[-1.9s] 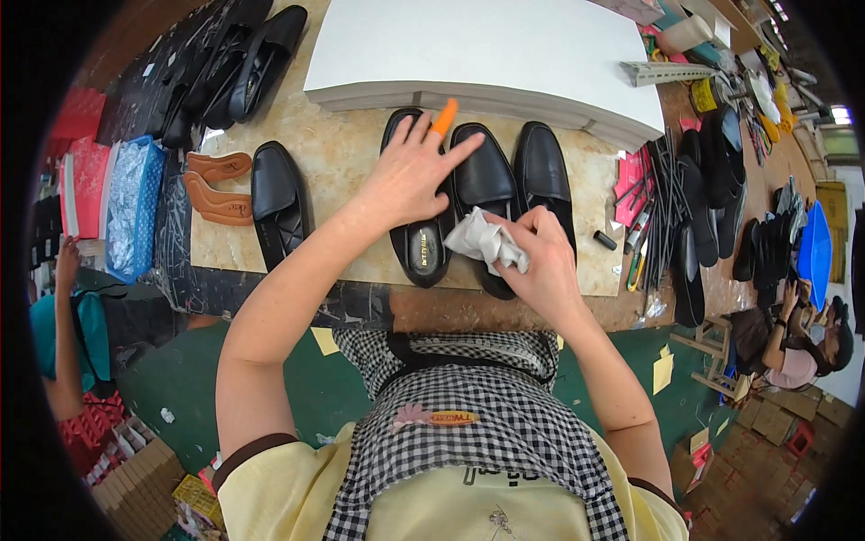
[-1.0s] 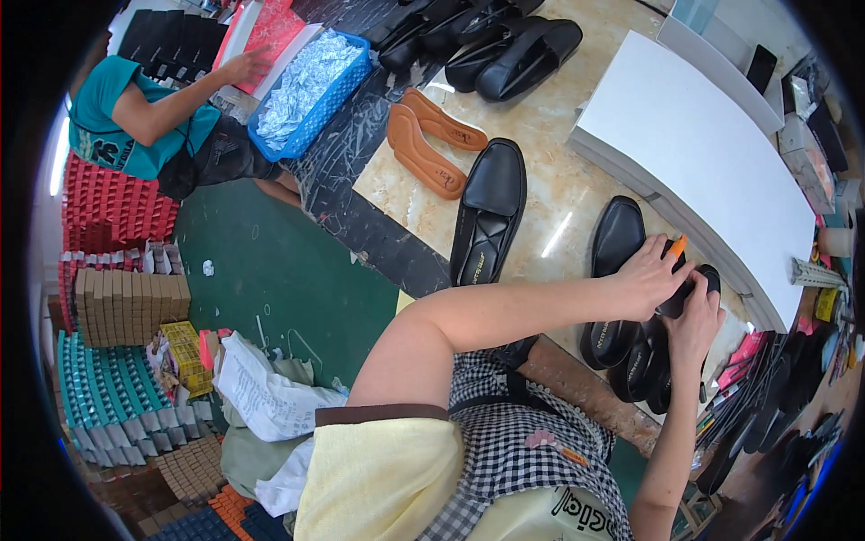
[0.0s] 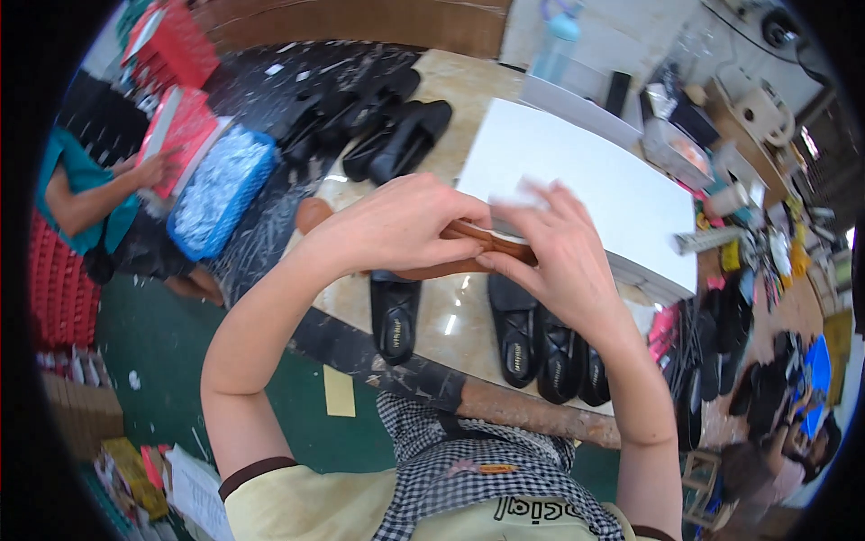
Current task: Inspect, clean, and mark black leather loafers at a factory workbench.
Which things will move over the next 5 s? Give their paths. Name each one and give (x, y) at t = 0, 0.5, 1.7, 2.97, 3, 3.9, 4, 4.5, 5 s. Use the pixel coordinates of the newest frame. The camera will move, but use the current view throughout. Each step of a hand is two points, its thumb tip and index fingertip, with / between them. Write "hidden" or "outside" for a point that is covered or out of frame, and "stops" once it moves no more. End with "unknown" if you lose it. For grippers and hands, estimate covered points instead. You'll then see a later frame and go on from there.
tan insole: (453, 254) (514, 315) (447, 259) (521, 245) (521, 245) (509, 259) (519, 266) (504, 257) (312, 225)
left hand: (463, 242)/(461, 225) (536, 318)/(525, 301) (452, 267)/(452, 252) (510, 271)/(515, 263) (513, 280)/(518, 273) (517, 317)/(516, 314) (514, 319)/(513, 315) (502, 312)/(499, 308) (329, 241)/(301, 235)
right hand: (503, 239)/(514, 192) (581, 324)/(565, 340) (499, 257)/(494, 273) (536, 272)/(524, 267) (535, 273)/(525, 265) (521, 280)/(510, 272) (510, 288)/(506, 275) (540, 260)/(517, 264) (580, 329)/(573, 314)

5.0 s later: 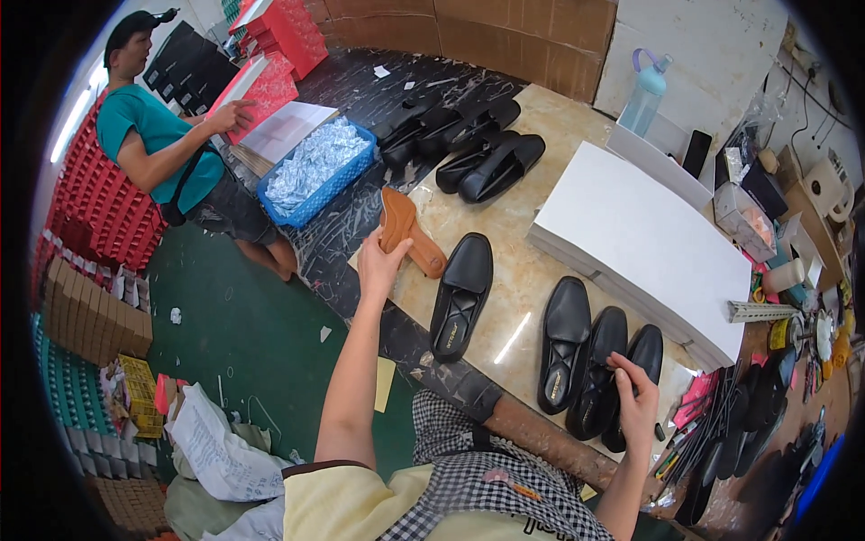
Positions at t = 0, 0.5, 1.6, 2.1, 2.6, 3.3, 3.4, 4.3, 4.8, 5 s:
black leather loafer: (562, 344) (562, 344) (562, 344) (562, 344) (582, 344) (555, 338) (564, 335) (602, 321) (562, 329) (504, 318)
white tissue paper sheet: hidden hidden (671, 288) (573, 404) (546, 341) (538, 321) (546, 318) hidden hidden hidden
left hand: (409, 241)/(383, 229) (602, 394)/(623, 372) (668, 359)/(670, 343) (581, 363)/(585, 321) (552, 325)/(573, 284) (519, 341)/(514, 307) (522, 339)/(522, 313) (544, 331)/(578, 336) (515, 323)/(548, 342) (482, 312)/(481, 296)
right hand: (620, 374)/(617, 358) (624, 435)/(619, 418) (663, 436)/(656, 408) (572, 423)/(617, 365) (559, 352)/(562, 338) (675, 428)/(688, 425) (684, 450)/(692, 455) (612, 388)/(617, 374) (612, 412)/(618, 386) (687, 454)/(694, 449)

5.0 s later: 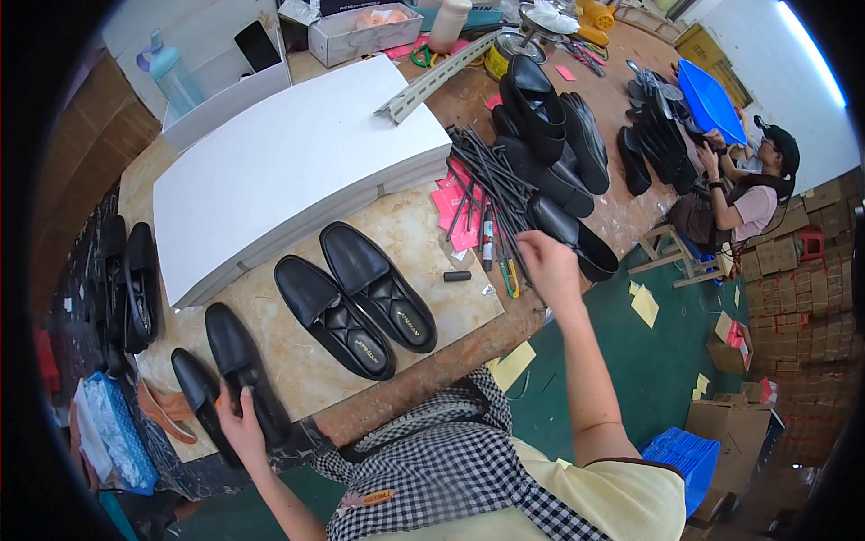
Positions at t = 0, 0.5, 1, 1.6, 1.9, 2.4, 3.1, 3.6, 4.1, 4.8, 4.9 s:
black leather loafer: (334, 318) (300, 343) (293, 303) (309, 311) (269, 321) (276, 348) stops
black leather loafer: (377, 287) (377, 287) (377, 287) (377, 287) (377, 287) (367, 316) (275, 306) (286, 308) (319, 317) (309, 391) (309, 392)
thin black plastic stick: hidden (531, 264) (340, 327) (317, 324) hidden hidden hidden hidden hidden hidden hidden
thin black plastic stick: hidden hidden hidden hidden hidden (545, 228) (330, 326) (320, 315) hidden hidden hidden
left hand: (237, 388)/(227, 377) (288, 356)/(307, 333) (297, 332)/(312, 309) (289, 354)/(334, 323) (304, 337)/(277, 309) (327, 325)/(382, 321) (260, 341)/(287, 305) (282, 344)/(301, 305) (342, 336)/(326, 308) (306, 398)/(284, 383) (310, 404)/(289, 392)
right hand: (514, 250)/(517, 237) (528, 250)/(530, 243) (370, 360)/(356, 334) (328, 350)/(321, 325) (516, 237)/(521, 226) (536, 240)/(511, 229) (363, 367)/(346, 341) (335, 340)/(323, 319) (355, 333)/(343, 311) (427, 315)/(414, 299) (430, 312)/(417, 297)

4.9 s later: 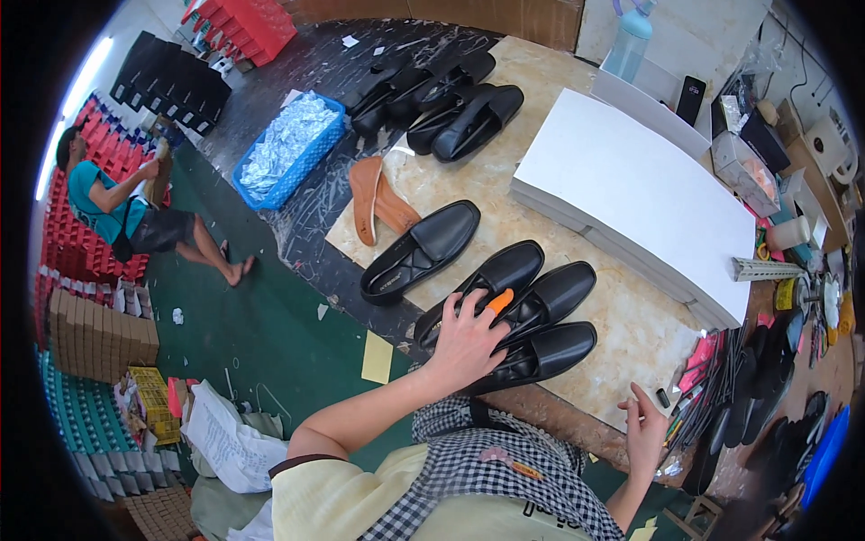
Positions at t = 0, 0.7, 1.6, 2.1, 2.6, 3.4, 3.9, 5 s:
black leather loafer: (531, 356) (463, 127) hidden hidden hidden hidden hidden hidden
black leather loafer: (790, 359) (790, 359) (698, 346) (658, 314) (667, 362) (668, 360) (672, 360) (649, 353)
black leather loafer: hidden hidden (618, 297) (583, 318) (596, 358) (601, 357) (606, 357) (605, 341)
green-handled thread snips: (672, 427) (672, 427) (672, 427) (686, 434) (649, 395) (633, 392) (634, 393) hidden
left hand: (502, 355)/(504, 332) (404, 121)/(404, 94) (612, 325)/(623, 322) (612, 315)/(611, 311) (626, 327)/(638, 353) (625, 334)/(639, 361) (628, 336)/(640, 362) (614, 352)/(614, 336)
right hand: (632, 402)/(634, 385) (646, 402)/(654, 385) (605, 406)/(630, 383) (690, 436)/(696, 429) (647, 406)/(664, 374) (628, 403)/(643, 378) (628, 404)/(642, 379) (642, 375)/(643, 363)

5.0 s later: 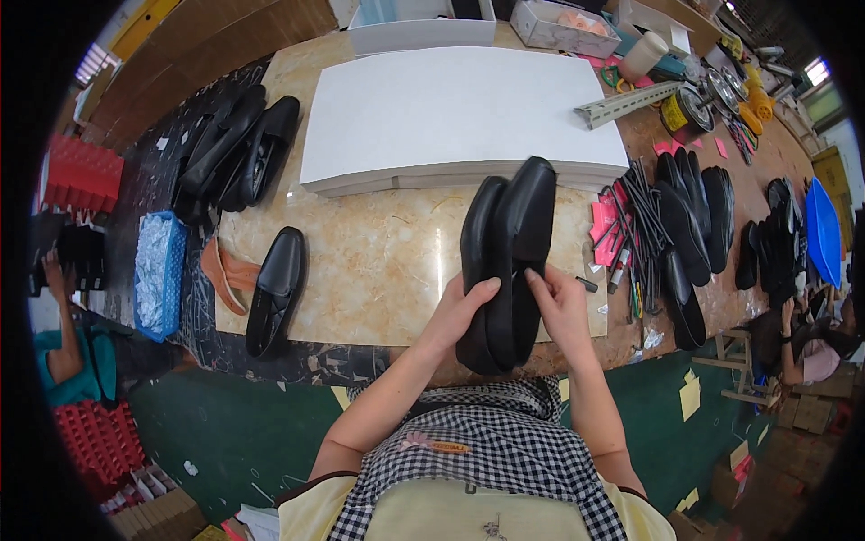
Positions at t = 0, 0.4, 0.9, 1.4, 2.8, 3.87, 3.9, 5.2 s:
black leather loafer: (276, 292) (286, 287) (420, 286) stops
black leather loafer: (522, 257) (569, 273) (539, 280) hidden (526, 272) (520, 297) (518, 297) (540, 313)
black leather loafer: (480, 268) (459, 249) stops
green-handled thread snips: hidden hidden hidden hidden hidden (644, 300) (641, 292) (583, 304)
left hand: (488, 276)/(490, 257) (299, 324)/(283, 309) (491, 202)/(474, 189) (560, 264)/(548, 261) (512, 264)/(531, 203) (524, 285)/(543, 252) (522, 284)/(541, 253) (548, 299)/(569, 257)
right hand: (541, 277)/(539, 264) (590, 281)/(599, 297) (559, 289)/(562, 270) (614, 285)/(598, 260) (554, 272)/(564, 234) (640, 299)/(648, 294) (643, 300)/(650, 296) (571, 313)/(580, 292)

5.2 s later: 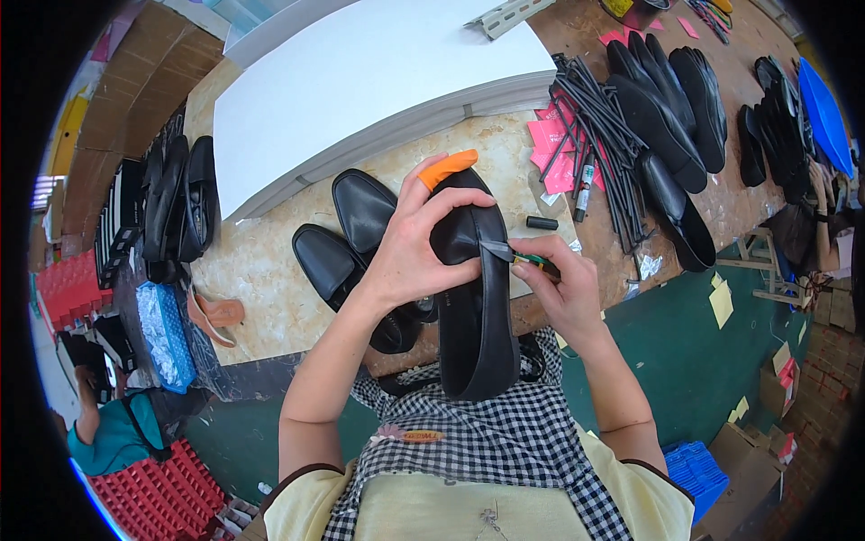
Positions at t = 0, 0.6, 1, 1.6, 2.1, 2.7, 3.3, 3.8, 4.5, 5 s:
black leather loafer: (345, 281) (345, 281) (345, 281) (345, 281) (345, 281) (345, 281) (345, 281) (354, 284) (353, 280) (316, 291)
black leather loafer: (473, 277) (462, 210) stops
white tissue paper sheet: (372, 81) (372, 81) (360, 72) (429, 284) (416, 238) hidden hidden hidden hidden hidden
white tissue paper sheet: hidden hidden hidden (294, 100) (294, 100) (294, 100) (400, 284) (354, 268) (341, 287) (317, 307)
green-handled thread snips: (519, 257) (601, 210) (593, 236) (604, 239) stops
left hand: (476, 260)/(484, 205) (478, 209)/(489, 145) (330, 87)/(308, 67) (384, 267)/(370, 229) (375, 229)/(352, 157) (373, 135)/(341, 74) (446, 318)/(439, 299) (349, 290)/(325, 237) (329, 277)/(306, 214) (262, 360)/(345, 259)
right hand: (510, 270)/(514, 242) (599, 226)/(609, 209) (587, 244)/(607, 204) (425, 317)/(407, 243) (421, 240)/(404, 217) (431, 225)/(411, 179) (476, 248)/(462, 230) (391, 283)/(367, 244) (344, 248)/(336, 227) (340, 339)/(324, 325)

